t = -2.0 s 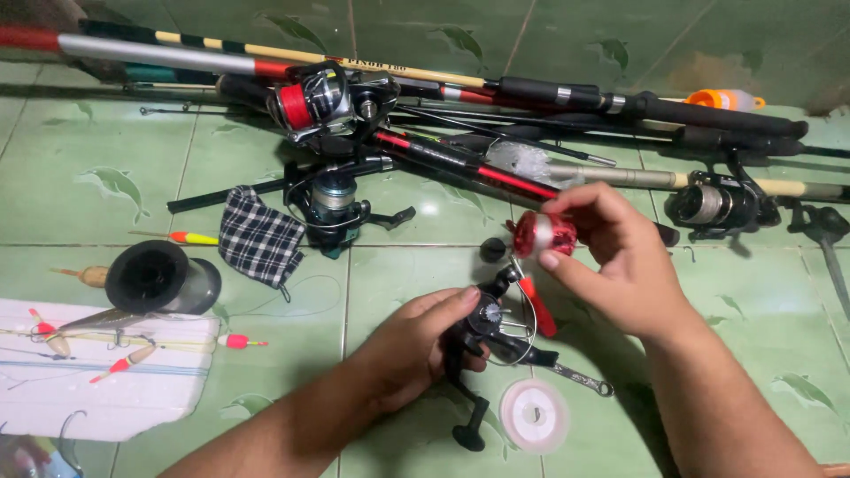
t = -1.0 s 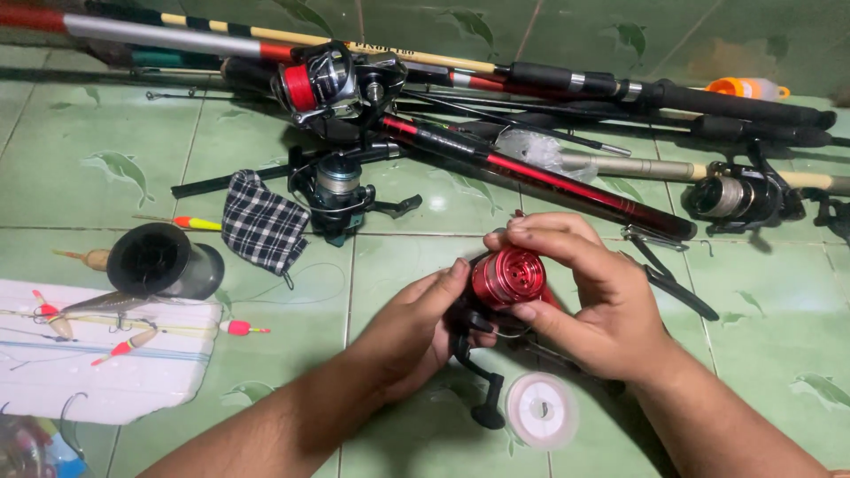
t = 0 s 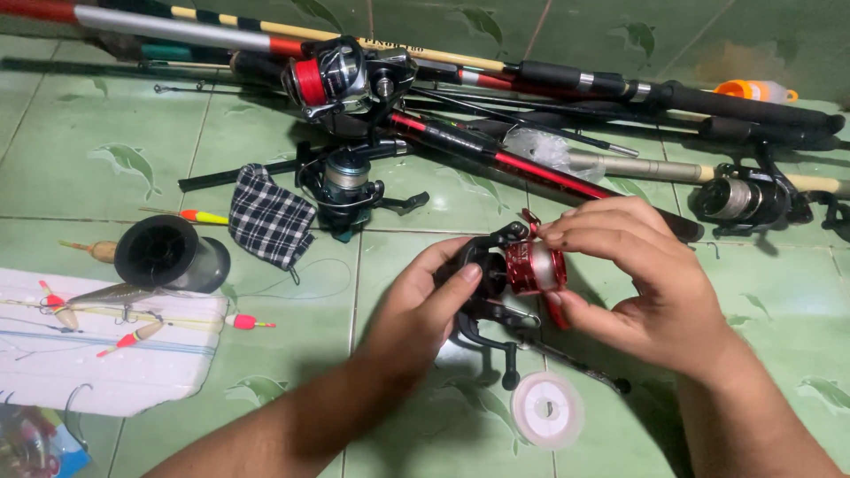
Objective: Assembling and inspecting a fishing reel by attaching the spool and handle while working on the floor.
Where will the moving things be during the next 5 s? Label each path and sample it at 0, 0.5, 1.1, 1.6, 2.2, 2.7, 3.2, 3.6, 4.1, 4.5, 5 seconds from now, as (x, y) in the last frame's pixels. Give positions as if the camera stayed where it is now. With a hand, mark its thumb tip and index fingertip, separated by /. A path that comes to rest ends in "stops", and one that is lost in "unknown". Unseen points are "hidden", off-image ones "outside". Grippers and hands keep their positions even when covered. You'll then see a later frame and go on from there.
black spinning reel body with crank handle: (471, 279) (472, 279) (467, 291) (467, 288) (466, 299) (468, 301) (466, 277) (459, 273) (458, 269) (454, 273) (448, 277)
red metal reel spool: (535, 267) (533, 270) (522, 292) (524, 289) (512, 316) (503, 319) (512, 278) (508, 274) (511, 282) (494, 273) (476, 267)
left hand: (471, 276)/(488, 247) (472, 279)/(484, 246) (458, 274)/(487, 256) (455, 269)/(481, 251) (450, 279)/(484, 257) (456, 287)/(493, 265) (443, 287)/(481, 242) (447, 290)/(473, 234) (460, 303)/(471, 236) (469, 274)/(483, 241) (448, 261)/(470, 239)
right hand: (554, 300)/(555, 245) (551, 309)/(550, 255) (535, 325)/(531, 279) (539, 325)/(533, 278) (513, 353)/(517, 306) (505, 358)/(508, 309) (519, 313)/(523, 264) (531, 313)/(524, 252) (527, 296)/(543, 283) (593, 244)/(593, 239) (520, 251)/(516, 229)

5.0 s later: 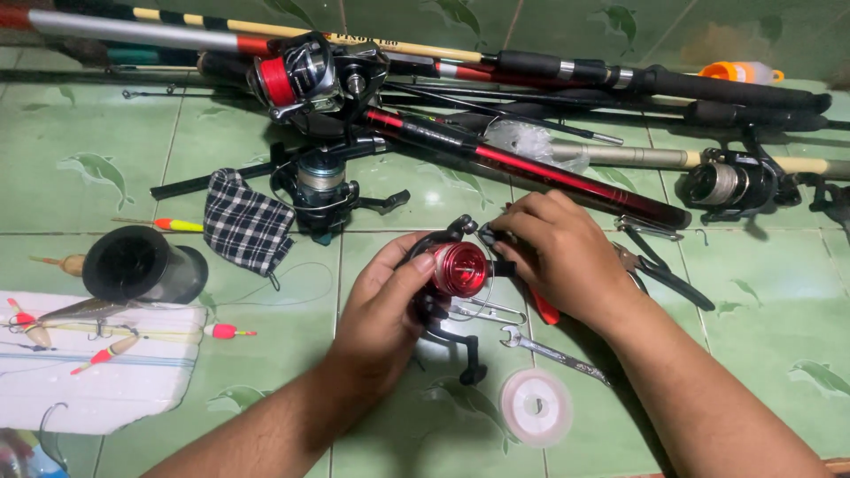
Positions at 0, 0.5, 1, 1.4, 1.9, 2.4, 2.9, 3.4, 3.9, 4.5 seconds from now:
black spinning reel body with crank handle: (428, 279) (432, 282) (414, 266) (410, 265) (411, 267) (413, 269) (410, 265) (401, 263) (424, 287) (422, 279)
red metal reel spool: (456, 268) (468, 281) (464, 268) (463, 265) (465, 268) (472, 274) (460, 271) (458, 269) (480, 291) (477, 281)
small black drag knob: (489, 235) (493, 249) (500, 268) (499, 264) (493, 269) (502, 281) (487, 274) (487, 276) hidden hidden
left hand: (425, 263)/(449, 239) (439, 276)/(452, 244) (443, 282)/(432, 235) (441, 282)/(426, 233) (447, 286)/(428, 236) (461, 301)/(424, 235) (447, 285)/(424, 233) (448, 292)/(413, 229) (472, 316)/(428, 250) (467, 308)/(428, 242)
right hand: (502, 250)/(497, 228) (504, 252)/(503, 235) (520, 279)/(510, 262) (517, 274)/(510, 259) (507, 283)/(508, 265) (513, 267)/(518, 293) (498, 300)/(495, 269) (512, 275)/(517, 280) (502, 273)/(509, 313) (500, 273)/(508, 308)

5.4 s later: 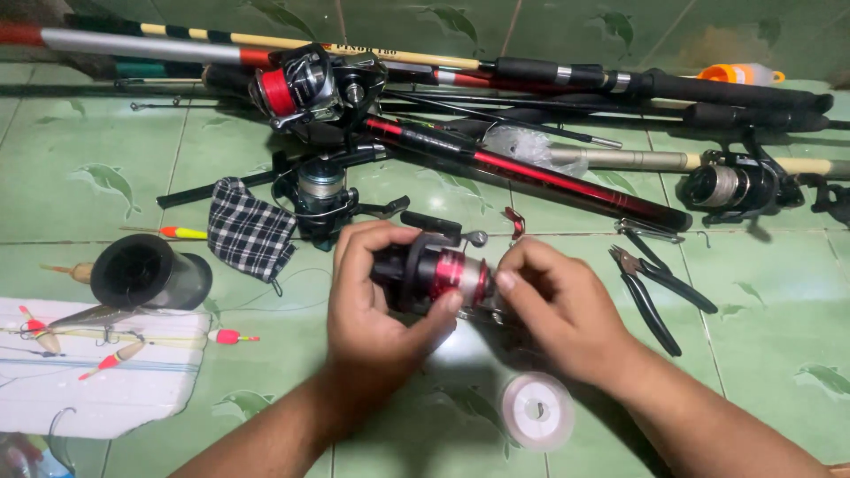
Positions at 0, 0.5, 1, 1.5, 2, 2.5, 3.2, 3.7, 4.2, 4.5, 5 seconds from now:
black spinning reel body with crank handle: (402, 271) (418, 287) (402, 276) (408, 269) (411, 275) (417, 287) (416, 290) (415, 281) (408, 280) (427, 290) (415, 284)
red metal reel spool: (461, 278) (474, 291) (460, 285) (463, 279) (467, 285) (472, 295) (472, 297) (471, 289) (463, 288) (478, 298) (469, 291)
small black drag knob: (490, 284) (489, 287) (488, 290) (490, 285) (494, 294) (497, 301) (496, 302) hidden hidden hidden hidden
left hand: (450, 303)/(414, 236) (465, 318)/(425, 245) (449, 307)/(418, 242) (448, 302)/(424, 238) (456, 312)/(423, 243) (462, 322)/(424, 247) (462, 327)/(423, 250) (464, 321)/(425, 246) (452, 314)/(422, 245) (467, 323)/(433, 255) (461, 321)/(423, 245)
right hand: (503, 284)/(502, 294) (502, 287)/(510, 323) (491, 301)/(500, 300) (490, 311)/(499, 276) (503, 291)/(504, 313) (502, 286)/(509, 322) (503, 290)/(512, 325) (505, 293)/(506, 336) (495, 305)/(501, 303) (498, 294)/(504, 323) (500, 289)/(496, 330)

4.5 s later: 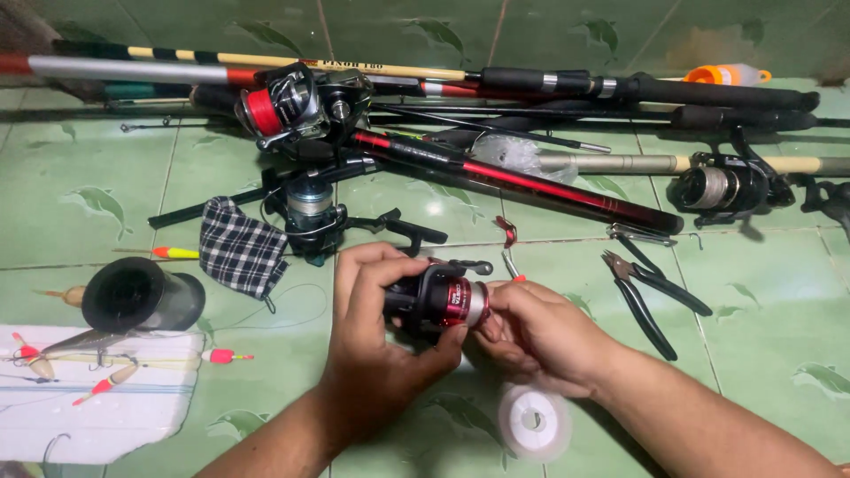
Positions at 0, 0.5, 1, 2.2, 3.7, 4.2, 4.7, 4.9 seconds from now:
black spinning reel body with crank handle: (416, 297) (404, 292) (401, 290) (396, 289) (400, 307) (453, 269) (492, 240) (490, 245)
red metal reel spool: (466, 303) (457, 297) (455, 296) (453, 295) (402, 278) (450, 232) (492, 196) (486, 204)
small black drag knob: hidden hidden hidden hidden (401, 272) (447, 214) (491, 176) (485, 190)
left hand: (457, 328)/(420, 263) (451, 326)/(410, 252) (444, 328)/(414, 256) (438, 324)/(409, 256) (357, 247)/(425, 267) (328, 253)/(450, 250) (430, 302)/(427, 271) (398, 266)/(394, 242)
right hand: (489, 298)/(495, 327) (489, 293)/(487, 334) (487, 311)/(491, 307) (487, 300)/(485, 312) (473, 345)/(460, 304) (508, 295)/(510, 332) (537, 259)/(518, 303) (535, 268)/(517, 322)

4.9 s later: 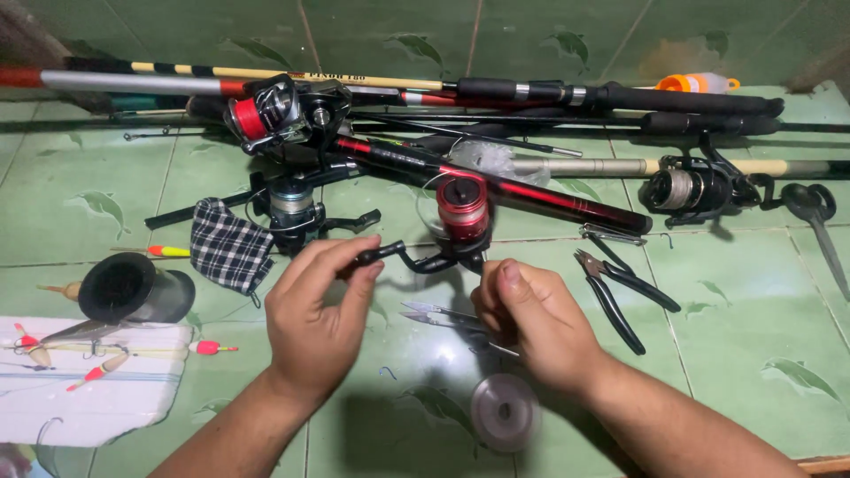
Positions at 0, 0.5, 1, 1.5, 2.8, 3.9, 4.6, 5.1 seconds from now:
black spinning reel body with crank handle: (465, 244) (475, 236) (476, 235) (492, 227) (491, 242) (504, 231) (493, 232) (527, 210)
red metal reel spool: (462, 206) (467, 199) (471, 197) (495, 184) (488, 200) (511, 192) (493, 190) (539, 164)
small black drag knob: (461, 193) (466, 184) (468, 183) (496, 169) (487, 186) (511, 180) (494, 177) (543, 148)
left hand: (378, 264)/(374, 242) (396, 290)/(391, 264) (405, 308)/(402, 281) (438, 336)/(439, 304) (391, 277)/(392, 256) (442, 344)/(437, 344) (433, 330)/(432, 308) (456, 381)/(463, 349)
right hand: (508, 265)/(494, 318) (510, 269)/(502, 320) (513, 275)/(502, 324) (542, 264)/(527, 315) (542, 276)/(531, 324) (547, 292)/(535, 329) (536, 274)/(520, 320) (597, 254)/(565, 308)

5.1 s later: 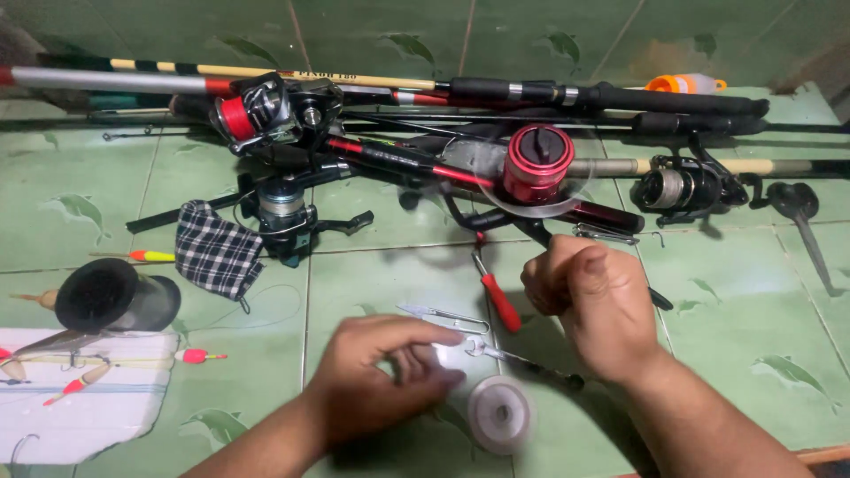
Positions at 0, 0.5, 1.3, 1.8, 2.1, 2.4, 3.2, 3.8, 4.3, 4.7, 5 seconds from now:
black spinning reel body with crank handle: (525, 208) (510, 221) (500, 229) (458, 259) (498, 249) (552, 206) (503, 230) (497, 230) (518, 218) (516, 225) (505, 221)
red metal reel spool: (537, 162) (523, 174) (506, 184) (454, 223) (509, 204) (578, 157) (518, 189) (503, 188) (532, 172) (530, 183) (516, 179)
small black drag knob: (541, 146) (528, 157) (511, 167) (454, 209) (515, 189) (587, 143) (524, 175) (506, 174) (537, 157) (535, 169) (521, 165)
left hand: (451, 381)/(459, 349) (386, 312)/(380, 306) (434, 354)/(409, 291) (420, 341)/(419, 323) (424, 343)/(427, 318) (439, 383)/(431, 369) (412, 317)/(378, 248) (437, 346)/(435, 315) (448, 369)/(434, 372) (418, 323)/(405, 315) (438, 332)/(413, 305)
right hand: (595, 252)/(561, 305) (587, 261)/(558, 314) (579, 268)/(553, 319) (513, 300)/(502, 352) (602, 297)/(565, 353) (665, 260)/(606, 310) (591, 276)/(555, 325) (566, 271)/(539, 319) (595, 268)/(561, 319) (598, 274)/(559, 324) (580, 252)/(552, 320)

